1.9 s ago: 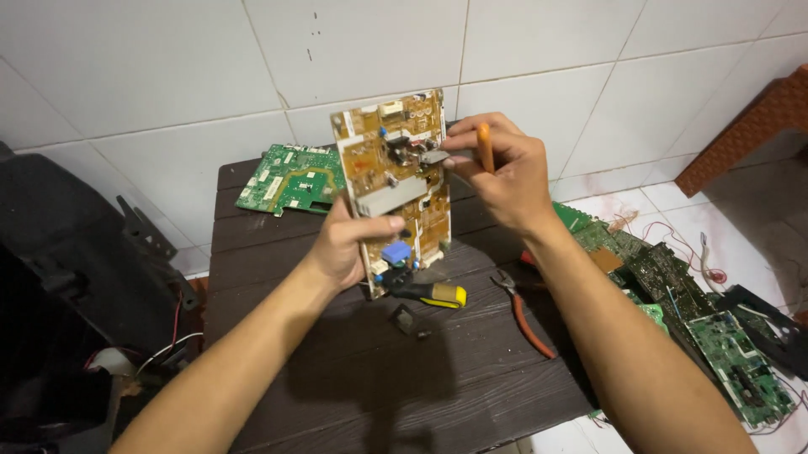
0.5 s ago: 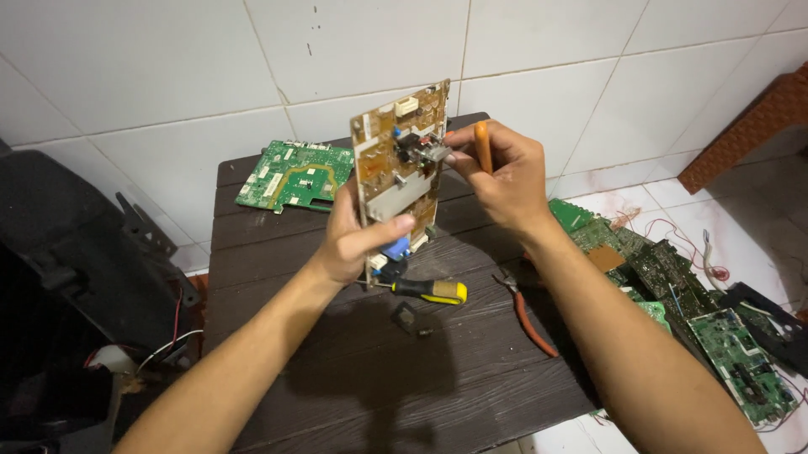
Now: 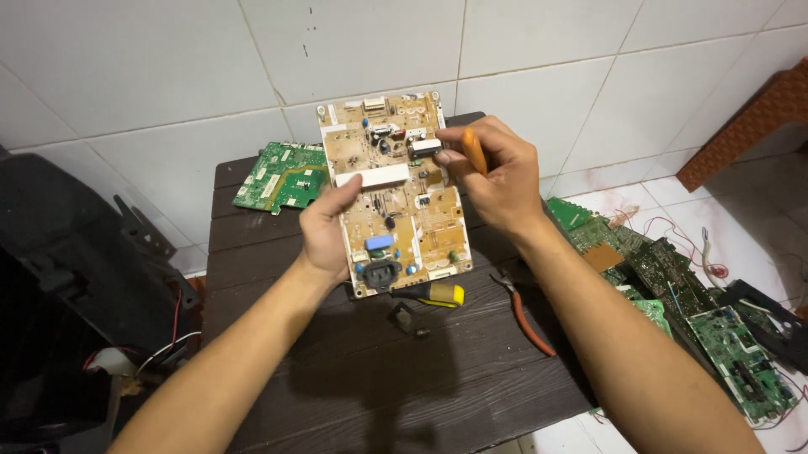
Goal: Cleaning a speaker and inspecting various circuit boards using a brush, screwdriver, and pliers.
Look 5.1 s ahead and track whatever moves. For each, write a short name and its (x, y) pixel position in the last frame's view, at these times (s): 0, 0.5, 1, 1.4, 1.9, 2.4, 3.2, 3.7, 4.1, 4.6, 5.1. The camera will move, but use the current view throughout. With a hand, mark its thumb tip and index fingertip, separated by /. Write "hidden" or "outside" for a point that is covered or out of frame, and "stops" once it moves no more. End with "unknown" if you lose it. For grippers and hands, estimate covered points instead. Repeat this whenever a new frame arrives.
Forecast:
brown circuit board with green back: (394, 193) (398, 201) (399, 200) (400, 202) (370, 198) (370, 199) (380, 208) (372, 218) (403, 176) (397, 174) (396, 180)
orange-handled paintbrush: (476, 156) (481, 154) (513, 167) (483, 221) (445, 238) (451, 237) (462, 216) (445, 196) (489, 169) (490, 155) (488, 152)
left hand: (350, 189)/(369, 170) (344, 170)/(378, 161) (362, 174)/(367, 160) (366, 168)/(393, 149) (402, 208)/(409, 195) (366, 241)/(381, 229) (380, 221)/(418, 206) (363, 219)/(417, 206) (369, 174)/(354, 142) (370, 177)/(365, 153) (362, 165)/(365, 147)
right hand: (436, 152)/(439, 133) (440, 151)/(433, 142) (457, 152)/(465, 102) (430, 188)/(472, 136) (410, 196)/(426, 201) (421, 191)/(435, 204) (420, 178)/(441, 164) (404, 173)/(419, 138) (446, 163)/(440, 134) (445, 158)/(445, 140) (442, 155)/(443, 139)

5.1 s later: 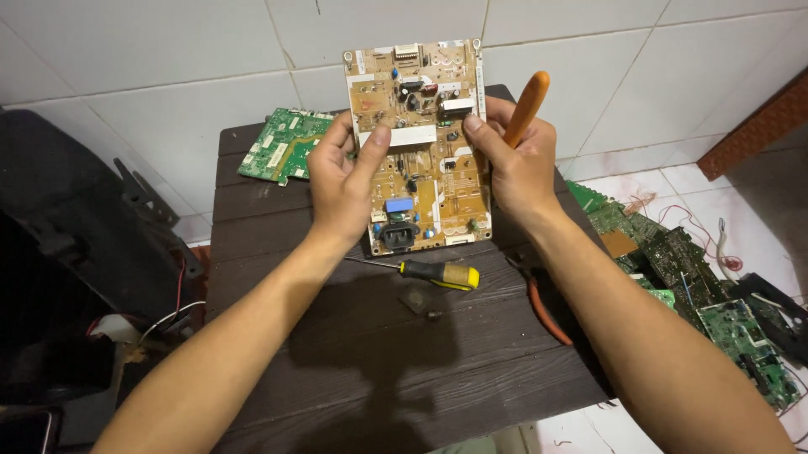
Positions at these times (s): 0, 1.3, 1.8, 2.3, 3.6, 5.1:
brown circuit board with green back: (419, 146) (435, 134) (370, 123) (372, 132) (383, 110) (350, 96)
orange-handled paintbrush: (520, 120) (528, 122) (488, 147) (485, 150) (488, 156) (482, 160)
left hand: (386, 126)/(388, 107) (407, 157)/(396, 125) (307, 104)/(314, 107) (312, 106)/(312, 119) (381, 165)/(333, 130) (334, 125)/(291, 83)
right hand: (470, 121)/(471, 104) (488, 133)/(488, 106) (448, 148)/(437, 123) (449, 150)/(444, 158) (441, 156)/(437, 142) (438, 159)/(427, 143)

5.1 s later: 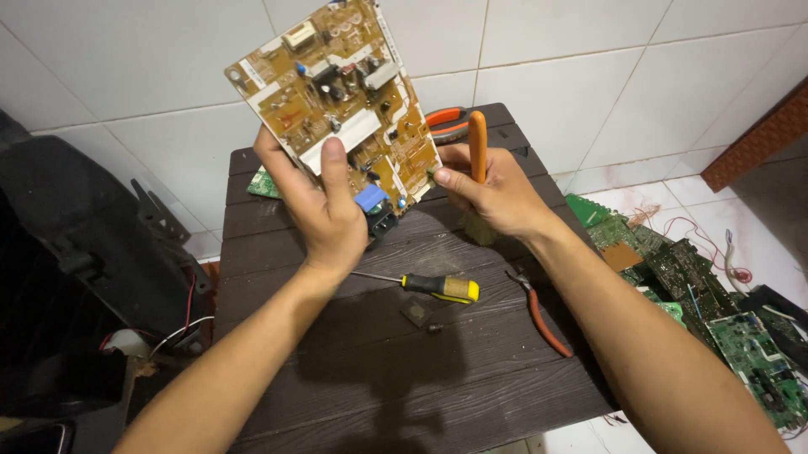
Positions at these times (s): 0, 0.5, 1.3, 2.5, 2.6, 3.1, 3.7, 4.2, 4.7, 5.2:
brown circuit board with green back: (351, 117) (348, 122) (361, 139) (390, 159) (393, 155) (421, 176) (435, 166) (434, 163) (434, 167) (441, 167)
orange-handled paintbrush: (478, 174) (474, 174) (482, 178) (454, 204) (457, 205) (471, 207) (465, 194) (462, 195) (492, 151) (477, 186)
left hand: (336, 144)/(296, 106) (316, 133)/(285, 106) (296, 122)/(294, 123) (365, 161)/(392, 177) (365, 160)/(391, 180) (395, 165)/(395, 163) (419, 189)/(420, 178) (407, 196)/(405, 182) (406, 198)/(400, 187) (416, 207)/(419, 189)
right hand: (436, 174)/(426, 159) (432, 171)/(428, 167) (440, 175)/(428, 155) (380, 231)/(378, 184) (385, 221)/(387, 154) (439, 209)/(424, 187) (435, 196)/(421, 169) (433, 197)/(415, 164) (499, 169)/(491, 174) (479, 189)/(485, 180)

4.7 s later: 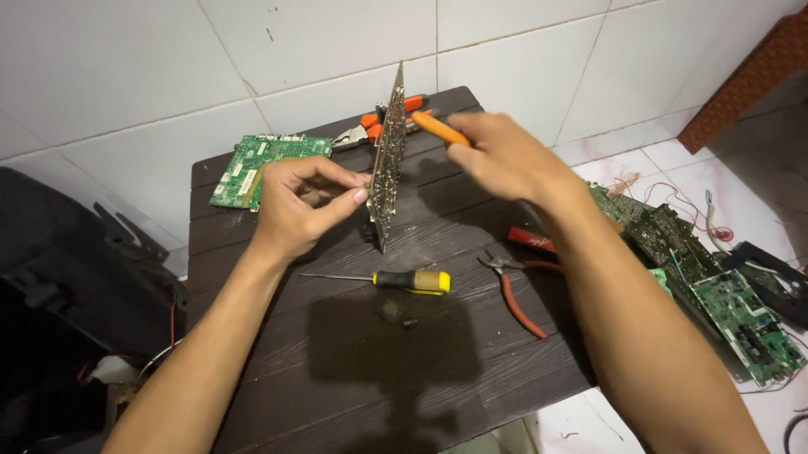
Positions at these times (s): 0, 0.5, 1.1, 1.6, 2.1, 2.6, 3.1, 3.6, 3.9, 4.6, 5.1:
brown circuit board with green back: (389, 158) (394, 157) (404, 161) (408, 155) (415, 165) (423, 163) (425, 157) (418, 159) (407, 156) (424, 154) (425, 154)
orange-handled paintbrush: (448, 134) (442, 171) (494, 184) stops
orange soldering iron: hidden hidden hidden outside (764, 387) (569, 291) (495, 276) (489, 277) stops
left hand: (363, 193)/(356, 182) (374, 201)/(374, 182) (374, 195)/(377, 186) (370, 187)/(365, 181) (393, 201)/(389, 189) (396, 203)/(389, 195) (396, 198)/(389, 192) (393, 202)/(390, 192) (390, 202)/(387, 195) (400, 205)/(391, 196) (400, 206)/(390, 198)
right hand: (458, 151)/(452, 157) (443, 173)/(449, 164) (668, 17)/(670, 29) outside (777, 412)/(781, 409) (583, 344)/(596, 292) (510, 323)/(516, 286) (505, 322)/(514, 290) (501, 324)/(510, 292) stops

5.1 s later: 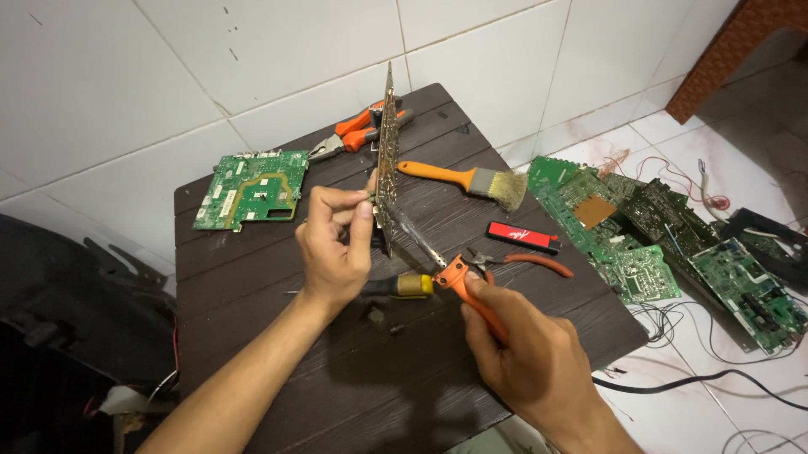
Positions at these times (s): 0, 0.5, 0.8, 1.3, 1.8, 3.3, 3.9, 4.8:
brown circuit board with green back: (386, 158) (389, 157) (390, 157) (390, 156) (391, 157) (407, 159) (404, 159) (418, 160)

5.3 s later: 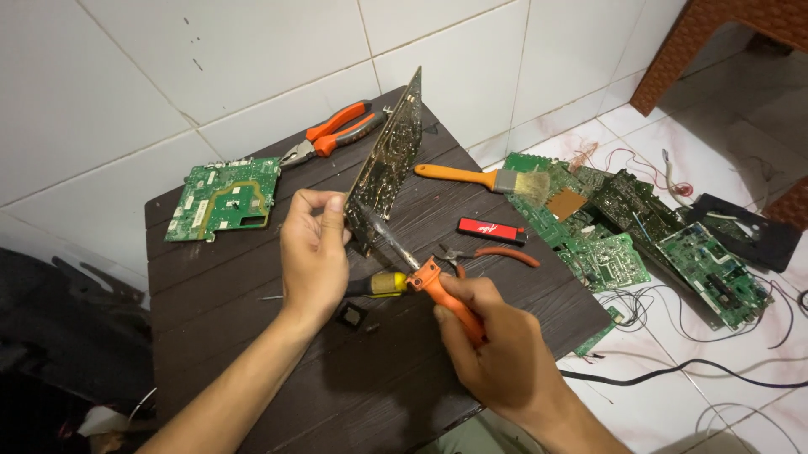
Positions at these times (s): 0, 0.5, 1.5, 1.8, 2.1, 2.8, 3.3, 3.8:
brown circuit board with green back: (389, 163) (389, 162) (388, 161) (389, 161) (391, 162) (404, 163) (414, 170) (424, 172)
orange soldering iron: (425, 275) (427, 276) (427, 278) (427, 277) (428, 277) (441, 271) stops
right hand: (445, 316)/(447, 285) (446, 318)/(448, 288) (447, 318)/(449, 292) (448, 317)/(450, 290) (447, 316)/(450, 290) (471, 301)/(458, 289) stops

